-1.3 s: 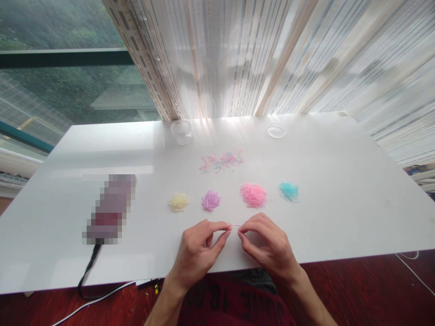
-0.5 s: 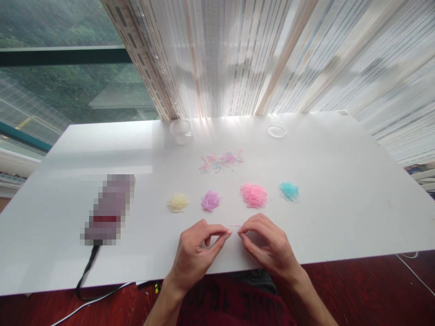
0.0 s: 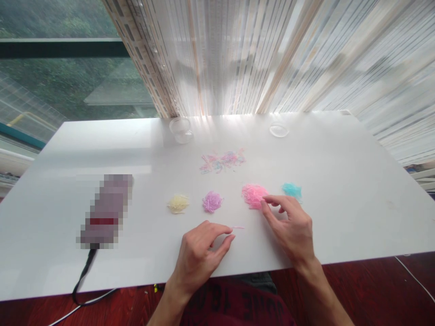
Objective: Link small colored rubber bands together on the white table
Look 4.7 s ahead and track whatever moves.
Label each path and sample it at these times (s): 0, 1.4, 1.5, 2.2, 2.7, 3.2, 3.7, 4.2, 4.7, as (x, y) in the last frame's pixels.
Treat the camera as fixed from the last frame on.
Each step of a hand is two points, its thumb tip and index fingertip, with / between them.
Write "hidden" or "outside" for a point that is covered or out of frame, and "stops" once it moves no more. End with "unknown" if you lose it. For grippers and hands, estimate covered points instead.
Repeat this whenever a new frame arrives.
right hand: (266, 201)/(263, 200) (240, 234)/(234, 233) (240, 236)/(234, 234) (242, 235)/(237, 235) stops

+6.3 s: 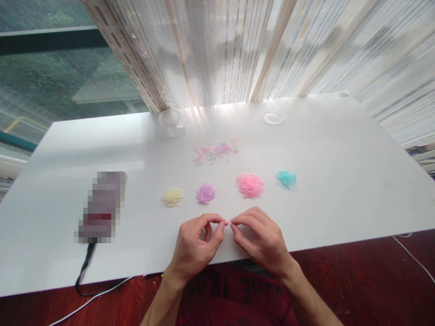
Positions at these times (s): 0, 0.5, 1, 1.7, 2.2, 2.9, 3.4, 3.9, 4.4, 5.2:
small purple rubber band: (229, 224) (231, 223) (230, 225) (230, 226) (233, 227) (231, 227) (221, 234) (218, 234) (203, 190) (193, 33)
small pink rubber band: (230, 223) (233, 221) (231, 223) (232, 224) (234, 226) (232, 226) (222, 233) (219, 233) (204, 190) (195, 32)
left hand: (221, 223)/(223, 224) (221, 226)/(223, 215) (224, 226)/(227, 225) (225, 226)/(227, 225) (227, 230)/(229, 230) (225, 230)/(226, 221) (215, 234)/(219, 241) (213, 235)/(217, 240) (198, 194)/(202, 200) (188, 47)/(195, 71)
right hand: (234, 224)/(232, 226) (238, 224)/(234, 225) (235, 225)/(233, 225) (236, 224)/(235, 226) (237, 226)/(235, 228) (236, 224)/(234, 229) (226, 233)/(218, 236) (223, 232)/(213, 236) (213, 190)/(199, 195) unknown

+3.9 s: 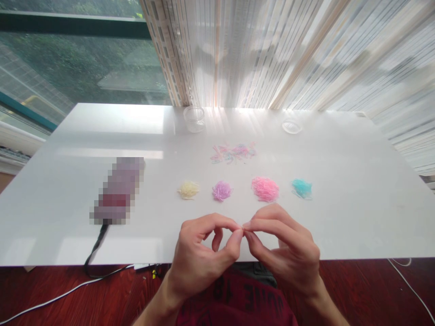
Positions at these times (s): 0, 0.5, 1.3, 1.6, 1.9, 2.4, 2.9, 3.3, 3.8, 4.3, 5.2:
small purple rubber band: (243, 230) (246, 182) (287, 32) (282, 34) (276, 32) (274, 37) (278, 42) (277, 44) (278, 43) (276, 45) (275, 37)
small pink rubber band: (244, 229) (247, 182) (288, 32) (284, 33) (277, 31) (275, 37) (279, 42) (278, 44) (279, 43) (278, 45) (276, 37)
left hand: (236, 230)/(241, 235) (236, 186)/(243, 191) (274, 44)/(268, 67) (279, 40)/(274, 69) (270, 43)/(268, 70) (263, 49)/(260, 68) (266, 59)/(267, 71) (266, 59)/(265, 72) (268, 58)/(272, 62) (267, 55)/(272, 62) (257, 57)/(267, 54)
right hand: (248, 228)/(242, 230) (256, 183)/(251, 184) (294, 43)/outside (295, 43)/outside (297, 33)/outside (296, 30)/outside (297, 32)/(299, 15) (298, 35)/(294, 11) (291, 63)/(294, 17) (290, 65)/(287, 30) (294, 44)/(292, 18)

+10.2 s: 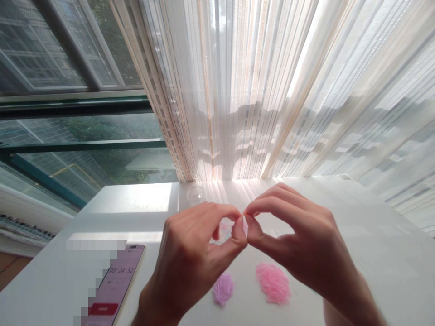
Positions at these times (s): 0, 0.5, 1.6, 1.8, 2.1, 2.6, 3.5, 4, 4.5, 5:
left hand: (237, 220)/(237, 224) (238, 216)/(241, 216) (238, 216)/(240, 217) (240, 216)/(240, 217) (239, 213)/(239, 214) (242, 216)/(244, 215) (244, 215)/(246, 210) (246, 219)/(247, 218) (246, 220)/(249, 219) (240, 215)/(245, 218)
right hand: (252, 214)/(251, 225) (252, 210)/(249, 221) (250, 212)/(250, 222) (251, 212)/(252, 222) (249, 210)/(248, 218) (252, 210)/(252, 218) (255, 209)/(248, 217) (252, 210)/(252, 220) (255, 212)/(256, 225) (257, 213)/(255, 218)

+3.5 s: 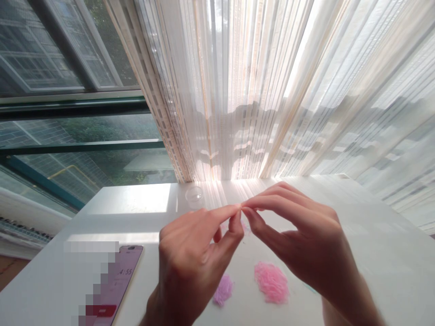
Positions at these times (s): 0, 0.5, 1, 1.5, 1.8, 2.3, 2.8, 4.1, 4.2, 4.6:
small purple rubber band: (241, 207) (243, 209) (246, 211) (245, 220) (247, 223) (241, 219) (240, 217) (248, 214) stops
small pink rubber band: (241, 207) (244, 209) (247, 211) (245, 217) (253, 229) (243, 220) (241, 218) (249, 214) stops
left hand: (240, 215)/(242, 210) (242, 219)/(243, 218) (242, 220)/(246, 219) (237, 215)/(241, 218) (242, 220)/(246, 224) (237, 219)/(242, 225) (235, 217)/(239, 222) (240, 221)/(245, 224) stops
right hand: (251, 209)/(244, 217) (248, 209)/(249, 220) (251, 212)/(252, 225) (253, 212)/(251, 217) (255, 217)/(250, 225) (251, 224)/(247, 224) (250, 217)/(245, 222) (258, 212)/(255, 226) (258, 212)/(255, 226) (257, 213)/(251, 224)

